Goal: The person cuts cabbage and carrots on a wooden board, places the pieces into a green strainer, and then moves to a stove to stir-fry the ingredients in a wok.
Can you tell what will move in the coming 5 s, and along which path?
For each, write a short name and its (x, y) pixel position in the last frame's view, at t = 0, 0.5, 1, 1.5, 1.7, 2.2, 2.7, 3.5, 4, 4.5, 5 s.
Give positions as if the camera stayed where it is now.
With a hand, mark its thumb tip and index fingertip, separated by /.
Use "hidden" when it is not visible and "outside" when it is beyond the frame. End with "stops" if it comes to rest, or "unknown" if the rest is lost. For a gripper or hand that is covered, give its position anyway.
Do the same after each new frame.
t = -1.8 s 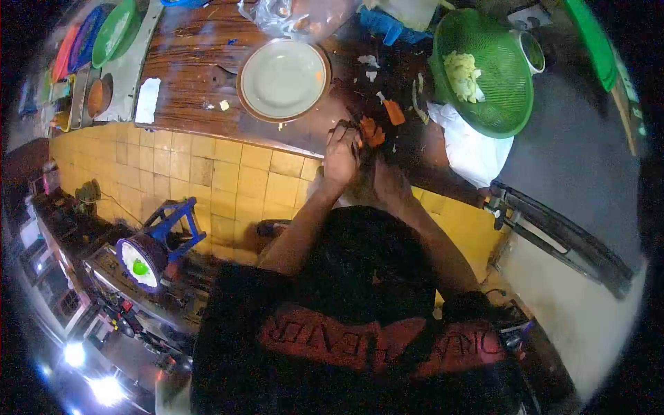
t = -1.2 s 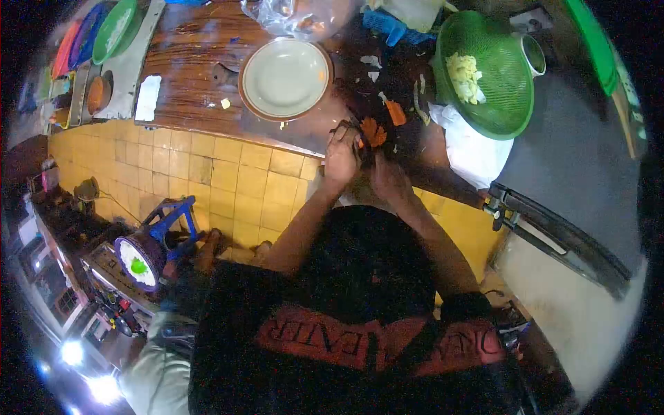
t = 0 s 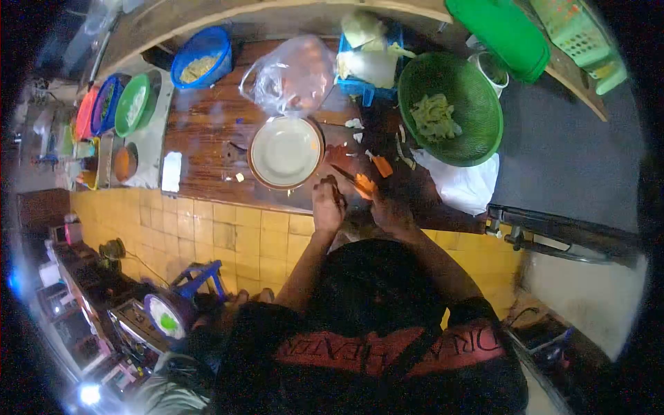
kitchen knife: (351, 179) (388, 170) (396, 194) (414, 213) (422, 207) (441, 193) (457, 206) (439, 224) (409, 195) (395, 189) (390, 182)
bunch of carrot slices: (364, 186) (370, 177) (367, 178) (364, 180) (363, 180) (397, 148) (429, 117) stops
round cabbage wedge: (362, 28) (362, 28) (362, 28) (362, 28) (362, 28) (362, 28) hidden hidden (349, 181) (372, 186) (369, 188)
left hand: (342, 198)/(337, 182) (373, 195)/(375, 187) (368, 199)/(366, 197) (368, 197)/(366, 193) (375, 176)/(371, 174) (445, 106)/(444, 99) (374, 72)/(378, 42) (360, 51)/(342, 24) (350, 194)/(348, 157) (378, 201)/(364, 172) (370, 205)/(350, 169)
right hand: (377, 203)/(379, 191) (404, 198)/(409, 190) (412, 219)/(418, 209) (421, 235)/(425, 226) (427, 237)/(430, 231) (442, 223)/(443, 217) (453, 235)/(455, 230) (433, 231)/(438, 231) (414, 211)/(420, 199) (406, 218)/(407, 208) (401, 211)/(404, 202)

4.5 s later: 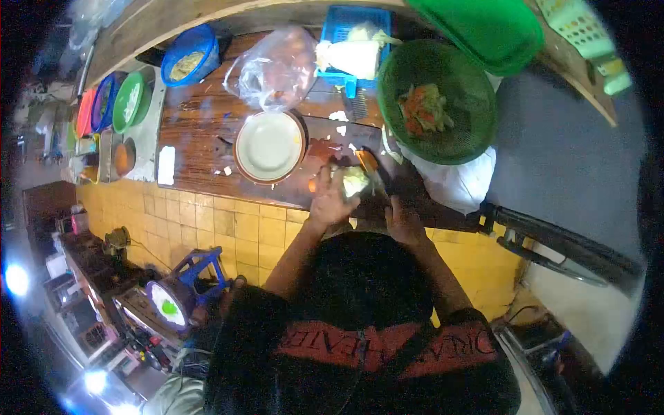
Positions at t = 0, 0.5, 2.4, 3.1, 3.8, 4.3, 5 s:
kitchen knife: (378, 185) (370, 178) (355, 181) (352, 184) (345, 188) (336, 183) (361, 179)
round cabbage wedge: (353, 182) (349, 184) (343, 186) (339, 187) (332, 184) (330, 193) hidden
left hand: (358, 197)/(344, 167) (348, 202)/(328, 164) (339, 189)/(342, 176) (337, 190)/(340, 176) (334, 191)/(335, 175) (320, 195)/(322, 177) (340, 30)/(332, 17)
right hand: (388, 215)/(389, 204) (381, 209)/(384, 199) (374, 207)/(373, 194) (368, 211)/(367, 198) (361, 215)/(360, 201) (370, 196)/(371, 188) (381, 209)/(381, 205)

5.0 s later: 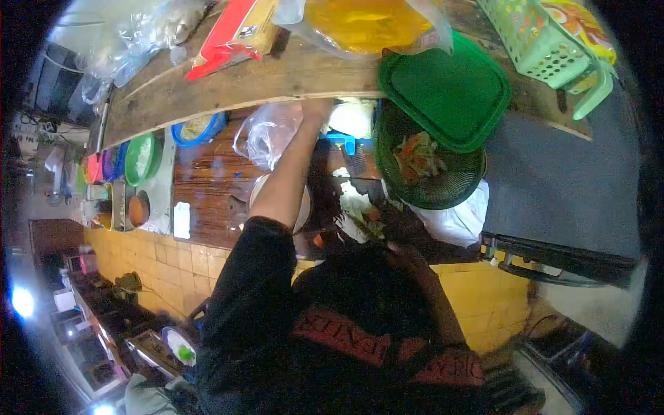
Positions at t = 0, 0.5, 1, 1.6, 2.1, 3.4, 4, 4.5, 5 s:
kitchen knife: (366, 229) (406, 241) (396, 227) (402, 218) (414, 228) hidden hidden hidden hidden
napa cabbage chunk: (352, 117) (352, 117) (352, 117) (352, 117) (352, 117) (326, 110) hidden hidden (290, 131)
handful of chopped cabbage: (360, 223) (367, 224) (361, 222) (354, 171) (414, 153) stops
left hand: (336, 92)/(327, 79) (366, 232)/(364, 213) (363, 232)/(366, 219) (368, 178)/(360, 162) (362, 200)/(357, 194) (324, 218)/(320, 210) (312, 158)/(309, 148) (319, 162)/(319, 152) (292, 224)/(288, 219)
right hand: (387, 254)/(386, 250) (415, 259)/(417, 247) (403, 254)/(409, 247) (408, 250)/(413, 237) (420, 260)/(423, 250) (334, 127)/(326, 99) (388, 93)/(389, 75) (377, 98)/(386, 82) (461, 160)/(481, 144)

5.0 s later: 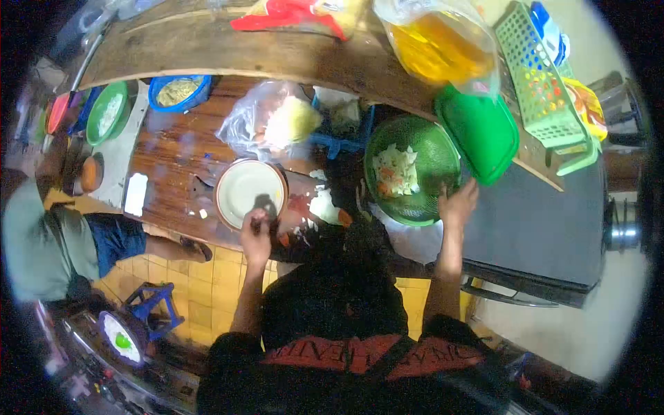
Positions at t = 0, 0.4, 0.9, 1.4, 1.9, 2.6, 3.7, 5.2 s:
green plastic strainer: (413, 171) (411, 175) (346, 229) (221, 230) (145, 174) stops
napa cabbage chunk: (289, 122) (289, 122) (289, 122) (289, 122) (289, 122) (302, 113) (326, 225) (321, 225)
handful of chopped cabbage: (396, 170) (403, 161) (328, 203) (223, 220) (160, 184) (157, 179) stops
left hand: (266, 219)/(263, 213) (302, 230)/(300, 223) (319, 287)/(299, 270) (213, 292)/(200, 279) (140, 218)/(140, 211) (302, 125)/(289, 93) (328, 247)/(310, 209) (304, 234)/(300, 220)
right hand: (442, 185)/(462, 175) (434, 223)/(441, 208) (395, 253)/(398, 238) (300, 258)/(296, 233) (362, 253)/(373, 235) (377, 255)/(379, 246) (353, 256)/(358, 238) (338, 254)/(341, 247)

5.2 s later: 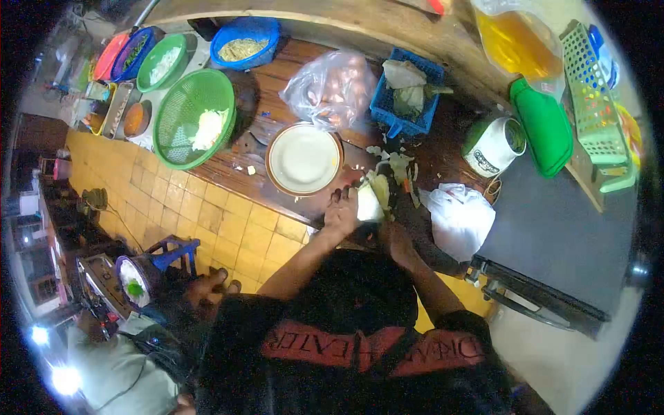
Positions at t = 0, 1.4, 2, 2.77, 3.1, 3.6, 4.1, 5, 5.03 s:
kitchen knife: (382, 203) (417, 206) hidden hidden hidden hidden hidden hidden hidden
napa cabbage chunk: (368, 201) (398, 87) (398, 87) (398, 87) (398, 87) (398, 87) hidden hidden hidden
handful of chopped napa cabbage: (381, 189) (392, 185) (360, 188) (209, 126) (209, 126) (209, 126) (209, 126) hidden hidden
small pale garlic pieces: hidden hidden hidden hidden (321, 178) (120, 139) hidden hidden hidden
left hand: (351, 207)/(350, 192) (393, 192)/(393, 173) (370, 191)/(372, 178) (179, 153)/(173, 153) (252, 283)/(256, 284) (189, 242)/(190, 238) (143, 210)/(147, 209) (117, 230)/(119, 233) (110, 233)/(113, 234)
right hand: (379, 234)/(383, 227) (423, 233)/(435, 225) (400, 210)/(407, 192) (388, 227)/(386, 217) (328, 168)/(328, 166) (156, 115)/(155, 108) (207, 84)/(208, 80) (73, 186)/(73, 186) (73, 189)/(72, 189)

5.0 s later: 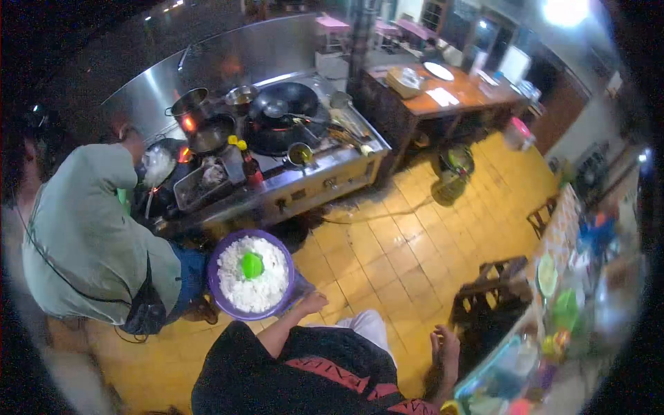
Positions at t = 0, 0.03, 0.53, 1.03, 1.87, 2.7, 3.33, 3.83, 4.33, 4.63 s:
long metal ladle: (296, 115) (296, 115) (296, 115) (307, 98) (313, 108) hidden hidden hidden (302, 110) (300, 112)
left hand: (327, 307)/(325, 302) (332, 298)/(330, 294) (320, 205)/(316, 205) (300, 237)/(300, 238) (311, 207)/(312, 208) (334, 216)/(335, 210) (343, 228)/(338, 224) (354, 209)/(350, 218) (364, 196)/(355, 198) (355, 266)/(350, 271)
right hand: (433, 335)/(437, 328) (435, 324)/(439, 316) (348, 134)/(351, 125) (342, 119)/(337, 114) (332, 140)/(333, 138) (463, 176)/(463, 177) (456, 198)/(455, 204) (448, 191)/(447, 195) (395, 127)/(393, 128) (337, 121)/(339, 118)

